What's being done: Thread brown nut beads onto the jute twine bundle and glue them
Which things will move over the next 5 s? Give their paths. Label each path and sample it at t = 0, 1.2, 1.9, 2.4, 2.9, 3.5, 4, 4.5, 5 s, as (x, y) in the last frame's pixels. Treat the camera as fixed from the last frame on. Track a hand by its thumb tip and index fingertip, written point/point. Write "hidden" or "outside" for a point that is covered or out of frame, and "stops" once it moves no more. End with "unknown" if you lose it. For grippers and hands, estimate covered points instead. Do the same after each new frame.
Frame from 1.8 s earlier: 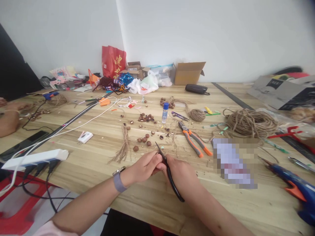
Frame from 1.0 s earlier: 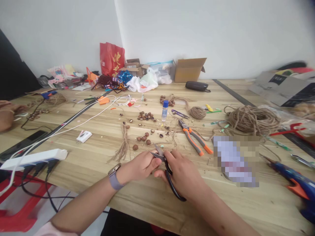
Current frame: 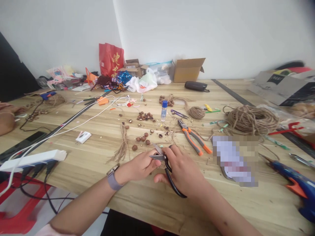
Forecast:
left hand: (163, 162)/(165, 160) (161, 160)/(157, 166) (162, 161)/(153, 168) (161, 162)/(157, 174) (163, 166)/(157, 172) (161, 171)/(155, 180) (158, 155)/(156, 160) (160, 159)/(158, 162) (158, 156)/(157, 159)
right hand: (153, 173)/(161, 156) (157, 164)/(165, 160) (157, 167)/(165, 163) (161, 167)/(167, 165) (154, 179)/(163, 163) (155, 172)/(165, 166) (152, 171)/(161, 157) (153, 167)/(162, 163) (151, 170)/(162, 161)

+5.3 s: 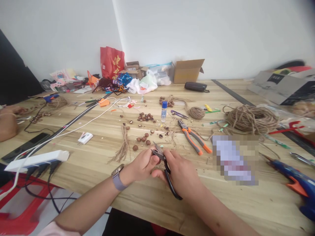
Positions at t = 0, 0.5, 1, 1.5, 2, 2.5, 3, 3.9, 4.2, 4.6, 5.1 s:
black-handled scissors: (167, 170) (185, 158) (181, 167) (184, 169) stops
small clear glue bottle: (163, 115) (163, 115) (163, 115) (163, 113) (159, 149) (161, 161) (157, 162) (159, 153) (160, 155) (158, 157) (155, 156)
blue outer bottle cap: (164, 104) (164, 104) (164, 104) (164, 104) (168, 141) (173, 154) (169, 152) (170, 145) (186, 133) (180, 141) (184, 138)
blue glue applicator tip: hidden hidden hidden hidden hidden hidden hidden hidden (170, 147) (167, 153) (162, 153)
hollow brown nut bead: (154, 153) (161, 154) (163, 155) (156, 161) hidden hidden hidden hidden hidden hidden hidden
left hand: (159, 157)/(156, 161) (166, 155)/(161, 160) (163, 157)/(164, 160) (154, 152)/(158, 152) (158, 152)/(155, 143) (157, 173)/(165, 164) (158, 182)/(159, 169) (156, 166)/(161, 156) (158, 166)/(161, 158) (161, 164)/(159, 158) (162, 164)/(157, 158)
right hand: (151, 169)/(163, 161) (175, 152)/(184, 151) (182, 173)/(187, 164) (161, 105)/(166, 104) (163, 138)/(164, 143) (168, 148)/(168, 156) (167, 153)/(165, 148) (169, 146)/(166, 134) (185, 131)/(179, 132) (178, 145)/(177, 133) (184, 141)/(184, 139)

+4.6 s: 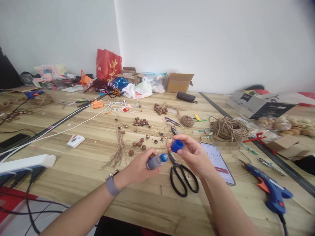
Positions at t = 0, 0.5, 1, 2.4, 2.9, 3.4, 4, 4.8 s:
small clear glue bottle: (155, 162) (151, 161) (152, 163) (154, 162) (155, 161) (151, 158) (136, 141) (139, 143)
blue glue applicator tip: (164, 158) (159, 157) (161, 162) (166, 156) (173, 146) (168, 148) (150, 171) (156, 160)
small blue inner bottle plug: hidden hidden hidden hidden (164, 154) (158, 152) (138, 129) (143, 131)
left hand: (159, 168)/(156, 162) (159, 168)/(155, 162) (157, 169)/(155, 161) (155, 170)/(160, 164) (160, 172)/(163, 162) (160, 166)/(155, 161) (147, 144)/(142, 141) (149, 146)/(145, 143)
right hand: (176, 150)/(174, 139) (178, 147)/(177, 144) (162, 164)/(157, 153) (165, 158)/(164, 155) (175, 147)/(175, 143) (167, 153)/(169, 144) (153, 175)/(148, 172) (150, 179)/(147, 183)

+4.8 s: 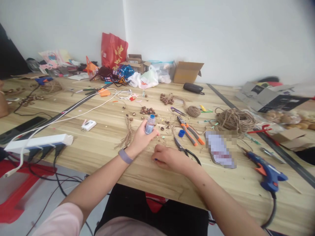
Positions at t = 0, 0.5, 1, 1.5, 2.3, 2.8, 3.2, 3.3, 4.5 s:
small clear glue bottle: (150, 126) (156, 131) (156, 133) (152, 129) (155, 130) (153, 128) (153, 129) (154, 129) (159, 136)
blue glue applicator tip: (165, 143) (168, 138) (166, 139) (166, 138) (165, 140) (168, 135) (199, 135) (200, 139) hidden
small blue inner bottle plug: (153, 117) (161, 122) (162, 127) (153, 120) (158, 120) (156, 118) (156, 119) (156, 119) (165, 128)
left hand: (158, 130)/(154, 128) (165, 138)/(159, 132) (163, 137)/(158, 132) (164, 134)/(157, 130) (165, 139)/(159, 135) (163, 133)/(158, 132) (164, 134)/(158, 134) (164, 134)/(159, 134) (167, 140)/(161, 137)
right hand: (158, 159)/(155, 162) (166, 139)/(161, 136) (164, 141)/(161, 135) (166, 140)/(163, 138) (164, 142)/(161, 138) (169, 138)/(165, 132) (201, 138)/(195, 134) (202, 141)/(196, 140) (171, 128)/(169, 128)

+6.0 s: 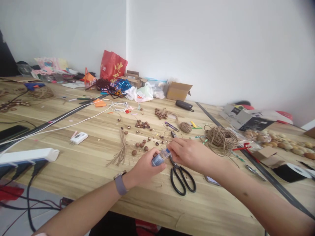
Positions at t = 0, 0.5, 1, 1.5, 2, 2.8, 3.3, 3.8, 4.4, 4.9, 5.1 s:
small clear glue bottle: (160, 158) (161, 157) (161, 159) (163, 161) (164, 166) (158, 157) stops
small blue inner bottle plug: (168, 151) (169, 150) (169, 151) (172, 154) (187, 151) (204, 147) (198, 141) (193, 138) stops
left hand: (167, 164)/(159, 161) (168, 165)/(160, 161) (169, 170)/(163, 161) (171, 174)/(165, 163) (173, 183)/(171, 168) (167, 169)/(160, 164) (168, 170)/(160, 164) (167, 163)/(158, 159) (166, 165)/(157, 160) (167, 167)/(157, 161) (167, 168)/(160, 160)
right hand: (171, 150)/(172, 153) (173, 149)/(173, 153) (173, 150)/(173, 153) (177, 152)/(176, 156) (182, 151)/(180, 154) (201, 146)/(207, 153) (197, 141)/(199, 141) (193, 137)/(195, 137) (194, 150)/(190, 150) (198, 161)/(191, 159) (194, 163)/(188, 159)

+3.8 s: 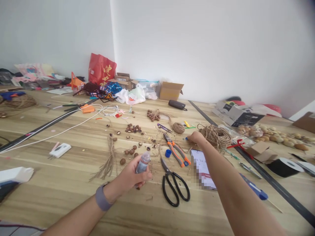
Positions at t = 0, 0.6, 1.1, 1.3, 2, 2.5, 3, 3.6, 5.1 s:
small clear glue bottle: (143, 165) (143, 165) (143, 166) (144, 167) (150, 172) (152, 176) (153, 179) (151, 177) hidden
blue glue applicator tip: (186, 163) (186, 163) (187, 161) (181, 164) (169, 172) (163, 169) (161, 173) (159, 168) hidden
left hand: (154, 174)/(146, 168) (153, 176)/(145, 170) (154, 178)/(146, 171) (155, 179)/(149, 170) (160, 187)/(157, 172) (161, 193)/(157, 178) (160, 197)/(159, 182) (160, 191)/(158, 176) unknown
right hand: (186, 138)/(189, 137) (187, 153)/(183, 152) (191, 165)/(184, 163) (186, 168)/(179, 164) (168, 179)/(165, 170) (162, 176)/(160, 168) (160, 174)/(156, 176) (158, 170)/(158, 169) (154, 176)/(166, 189)

